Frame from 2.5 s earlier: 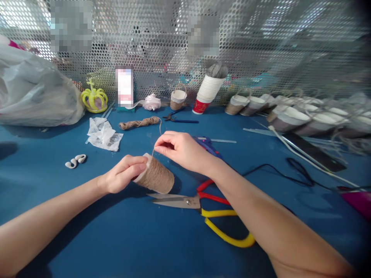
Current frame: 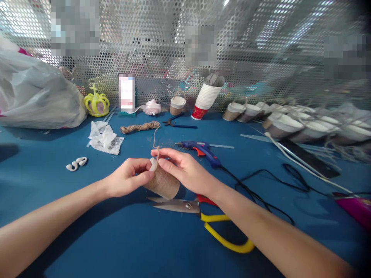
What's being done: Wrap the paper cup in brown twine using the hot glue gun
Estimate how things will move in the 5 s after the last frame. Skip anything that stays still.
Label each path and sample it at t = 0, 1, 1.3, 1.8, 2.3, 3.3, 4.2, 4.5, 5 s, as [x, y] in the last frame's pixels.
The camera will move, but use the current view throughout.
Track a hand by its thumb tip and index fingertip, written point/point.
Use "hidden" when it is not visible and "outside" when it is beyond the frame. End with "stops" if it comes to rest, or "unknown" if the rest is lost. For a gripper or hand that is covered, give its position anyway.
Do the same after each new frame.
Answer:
twine-wrapped paper cup: [162, 181] [159, 180] [159, 181] [155, 174] [153, 174] [152, 173] [153, 176] stops
blue hot glue gun: [201, 148] [201, 148] [202, 150] [216, 145] [201, 186] [190, 195] [195, 188] [196, 188] [198, 185]
left hand: [154, 174]/[145, 181] [152, 165]/[143, 178] [152, 163]/[145, 175] [149, 161]/[138, 174] [152, 159]/[148, 171] [151, 157]/[145, 169] [151, 162]/[145, 173] [150, 162]/[145, 174] [150, 165]/[143, 177]
right hand: [158, 160]/[151, 154] [191, 138]/[193, 145] [204, 157]/[207, 159] [201, 155]/[204, 158] [190, 196]/[193, 199] [186, 198]/[188, 200] [184, 195]/[195, 201] [185, 193]/[196, 199] [188, 191]/[197, 198]

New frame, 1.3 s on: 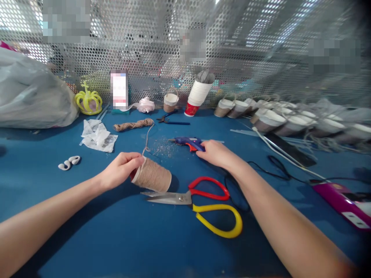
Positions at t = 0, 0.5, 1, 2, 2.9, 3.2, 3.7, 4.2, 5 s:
twine-wrapped paper cup: [152, 175] [149, 168] [146, 169] [146, 167] [146, 170] stops
blue hot glue gun: [193, 144] [202, 135] [189, 175] [179, 183] [183, 177] [185, 177] stops
right hand: [196, 151]/[199, 153] [192, 149]/[194, 152] [181, 187]/[184, 190] [178, 190]/[179, 191] [176, 186]/[186, 191] [177, 185]/[187, 189] [179, 183]/[189, 188] [178, 181]/[186, 187] [177, 185]/[185, 188]

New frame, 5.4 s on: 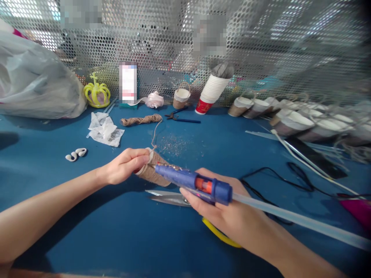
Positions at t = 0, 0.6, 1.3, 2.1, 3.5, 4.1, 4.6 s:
blue hot glue gun: [197, 185] [200, 177] [199, 166] [198, 164] [194, 190] [199, 178] [194, 162]
right hand: [184, 188]/[197, 195] [188, 185]/[193, 192] [186, 174]/[205, 192] [186, 174]/[203, 190] [183, 193]/[196, 202] [187, 185]/[190, 189] [182, 171]/[200, 191]

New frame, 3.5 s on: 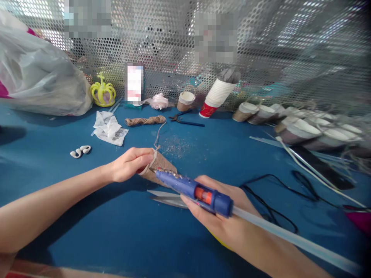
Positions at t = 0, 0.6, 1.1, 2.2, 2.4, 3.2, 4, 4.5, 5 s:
twine-wrapped paper cup: [157, 168] [157, 172] [159, 170] [159, 170] [159, 171] [160, 172] [159, 170] [161, 171] [162, 173]
blue hot glue gun: [197, 193] [203, 181] [199, 164] [212, 136] [201, 137] [207, 145] stops
left hand: [156, 155]/[153, 169] [155, 157]/[152, 168] [153, 157]/[143, 168] [153, 156]/[144, 167] [154, 158]/[144, 168] [155, 160]/[142, 170] [154, 156]/[144, 167] [156, 160]/[145, 171] [156, 163]/[144, 173]
right hand: [187, 195]/[199, 205] [190, 187]/[193, 191] [185, 173]/[204, 194] [204, 142]/[208, 150] [196, 140]/[201, 150] [154, 141]/[155, 144] [169, 150]/[172, 156] [161, 139]/[165, 146] [156, 141]/[161, 147]

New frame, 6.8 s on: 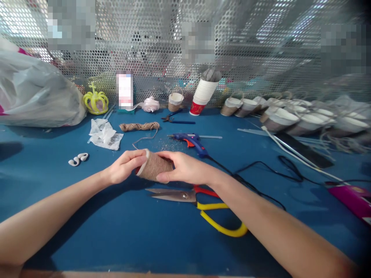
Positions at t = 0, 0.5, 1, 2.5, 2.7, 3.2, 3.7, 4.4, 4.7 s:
twine-wrapped paper cup: [155, 166] [157, 165] [155, 162] [152, 162] [151, 161] stops
blue hot glue gun: [192, 141] [192, 141] [192, 140] [189, 169] [186, 172] [185, 178] [184, 178] [181, 178] [180, 181]
left hand: [147, 157]/[146, 166] [149, 153]/[144, 163] [149, 155]/[141, 166] [150, 147]/[150, 158] stops
right hand: [157, 178]/[150, 157] [160, 179]/[154, 153] [195, 147]/[194, 146] [179, 175]/[187, 182] [179, 179]/[185, 184] [182, 183]/[183, 187] [182, 181]/[182, 185] [182, 183]/[181, 186] [181, 185]/[182, 189]

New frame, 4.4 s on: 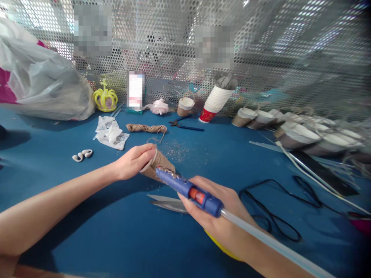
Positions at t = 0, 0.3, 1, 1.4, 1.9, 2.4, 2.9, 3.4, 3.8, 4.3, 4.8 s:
blue hot glue gun: [191, 192] [188, 194] [191, 190] [198, 184] [200, 185] [201, 178] [196, 189] [197, 187] [192, 194] [186, 196] [197, 178]
left hand: [156, 150]/[152, 160] [156, 150]/[153, 160] [156, 151]/[153, 161] [156, 154]/[153, 165] [154, 157]/[150, 169] [153, 159]/[151, 170] [154, 157]/[151, 169] stops
right hand: [188, 195]/[187, 198] [186, 197]/[188, 201] [186, 193]/[190, 200] [185, 187]/[198, 198] [186, 189]/[198, 198] [187, 186]/[197, 194] [186, 192]/[196, 202] [186, 191]/[196, 201] [187, 197]/[195, 206] [183, 199]/[187, 205] [186, 185]/[194, 192]

